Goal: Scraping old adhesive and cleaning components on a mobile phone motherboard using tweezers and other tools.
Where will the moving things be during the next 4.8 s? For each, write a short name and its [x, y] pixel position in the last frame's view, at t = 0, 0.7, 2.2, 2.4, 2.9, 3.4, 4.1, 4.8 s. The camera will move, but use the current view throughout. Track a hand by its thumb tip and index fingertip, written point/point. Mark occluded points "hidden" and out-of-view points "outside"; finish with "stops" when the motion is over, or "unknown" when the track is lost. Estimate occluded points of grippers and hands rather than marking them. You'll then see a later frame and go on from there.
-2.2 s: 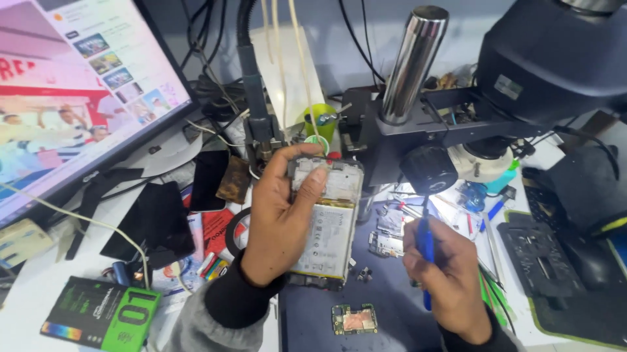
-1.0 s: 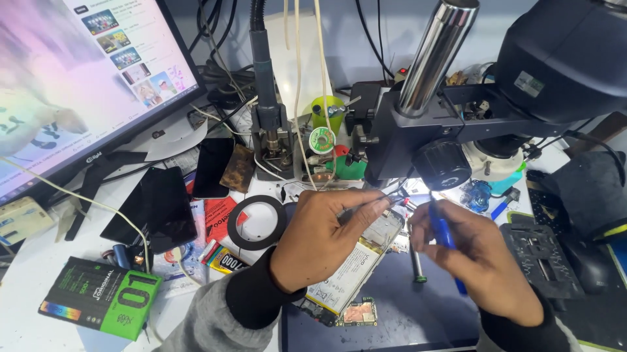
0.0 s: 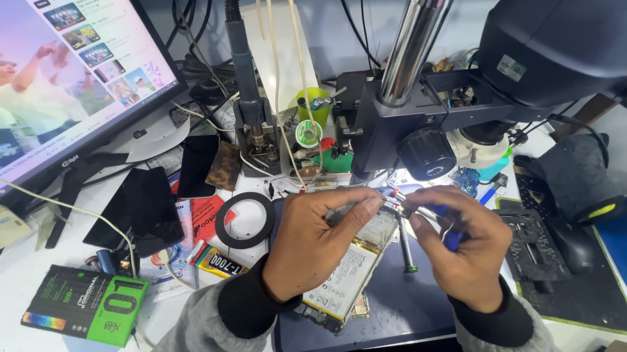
opened phone chassis with battery: [351, 268] [350, 272] [327, 257] [318, 245] [313, 237] [290, 279] [299, 282] [291, 265]
blue-handled cutting pliers: [449, 223] [442, 210] [522, 218] [539, 225] [541, 222] [502, 196] [483, 203] [483, 203]
left hand: [378, 203]/[383, 194] [380, 208]/[381, 195] [350, 176]/[361, 178] [336, 167]/[349, 172] [332, 167]/[340, 164] [287, 227]/[294, 218] [287, 240]/[273, 230] [347, 257]/[344, 261]
right hand: [414, 213]/[412, 202] [412, 216]/[405, 211] [480, 221]/[470, 210] [505, 225]/[493, 214] [503, 226]/[503, 216] [486, 202]/[502, 200] [368, 256]/[356, 245] [370, 255]/[362, 248]

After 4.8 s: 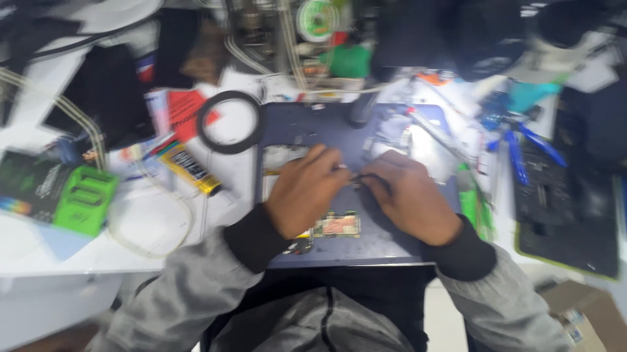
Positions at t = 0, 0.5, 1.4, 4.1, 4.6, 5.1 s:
left hand: [344, 179]/[340, 183] [353, 176]/[350, 174] [348, 177]/[338, 192] [170, 216]/[183, 206] [168, 216]/[172, 210] [230, 176]/[246, 174]
right hand: [370, 179]/[362, 171] [503, 156]/[508, 165] [485, 172]/[508, 173] unknown

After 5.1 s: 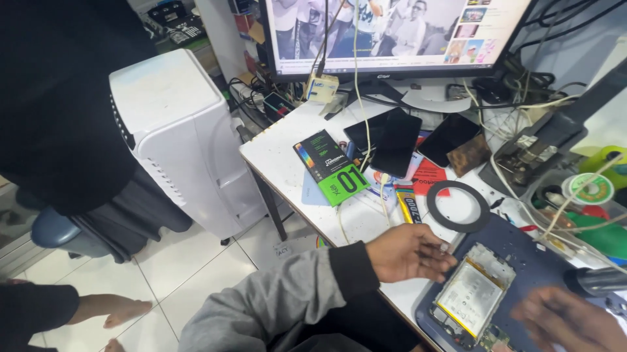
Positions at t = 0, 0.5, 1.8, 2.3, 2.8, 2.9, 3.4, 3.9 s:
green phone motherboard: [495, 340] [495, 340] [495, 340] [495, 340] [495, 340] [495, 340] [532, 346] [564, 299]
left hand: [441, 243]/[451, 251] [434, 249]/[443, 247] [182, 89]/[177, 83] [188, 79]/[179, 70] [300, 106]/[302, 115] [351, 136]/[349, 130] [579, 322]/[565, 288] [581, 300]/[575, 283]
right hand: [523, 301]/[516, 311] [432, 269]/[420, 252] unknown

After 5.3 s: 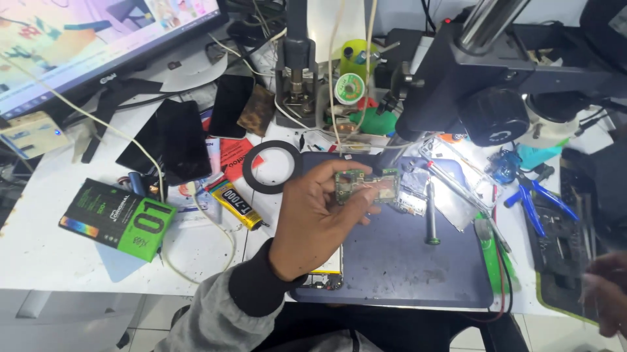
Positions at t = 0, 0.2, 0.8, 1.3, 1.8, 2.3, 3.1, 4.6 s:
long metal tweezers: hidden [594, 259] [517, 235] [511, 237] [504, 230] [499, 220] [498, 220] [496, 231]

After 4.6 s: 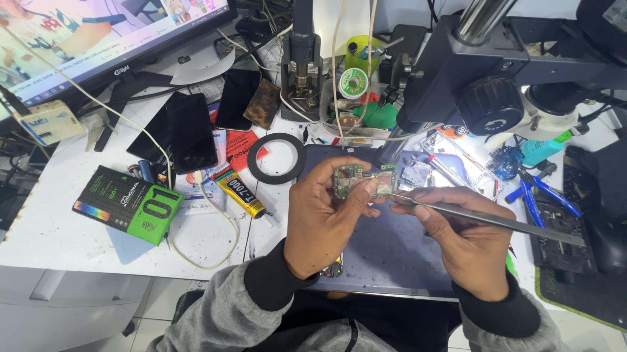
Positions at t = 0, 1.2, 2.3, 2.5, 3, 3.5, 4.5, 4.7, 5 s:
green phone motherboard: [365, 183] [365, 183] [382, 201] stops
long metal tweezers: [490, 220] [486, 214] [468, 250] [468, 251] [468, 252] [469, 250] [474, 249] stops
left hand: [374, 183]/[368, 166] [374, 183]/[366, 168] [384, 197]/[379, 173] stops

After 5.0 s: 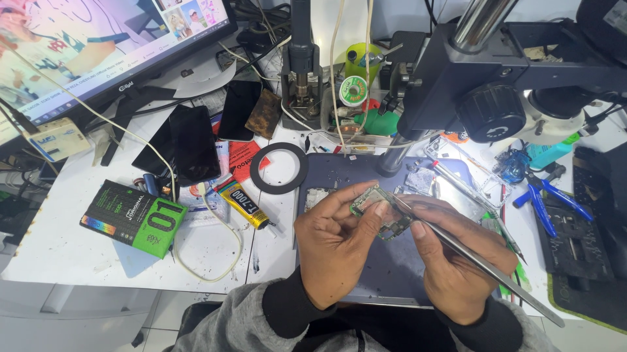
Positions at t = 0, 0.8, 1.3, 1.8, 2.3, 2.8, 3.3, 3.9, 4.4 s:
green phone motherboard: [382, 212] [380, 209] [379, 209] [381, 204] [380, 213] [382, 215] [381, 215] [382, 215] [362, 201]
long metal tweezers: [476, 259] [480, 255] [477, 256] [483, 262] [489, 252] [492, 249] [491, 251] [490, 251] [506, 241]
left hand: [384, 207]/[376, 183] [385, 209]/[378, 181] [383, 208]/[378, 182] [384, 206]/[383, 191] [386, 206]/[382, 181] [386, 208]/[387, 183] [387, 208]/[387, 183] [387, 207]/[387, 183] [366, 193]/[377, 163]
right hand: [415, 220]/[413, 206] [419, 218]/[422, 205] [418, 217]/[422, 206] [417, 217]/[417, 211] [422, 213]/[423, 201] [424, 212]/[424, 199] [425, 214]/[425, 205] [423, 213]/[424, 204] [434, 214]/[440, 200]

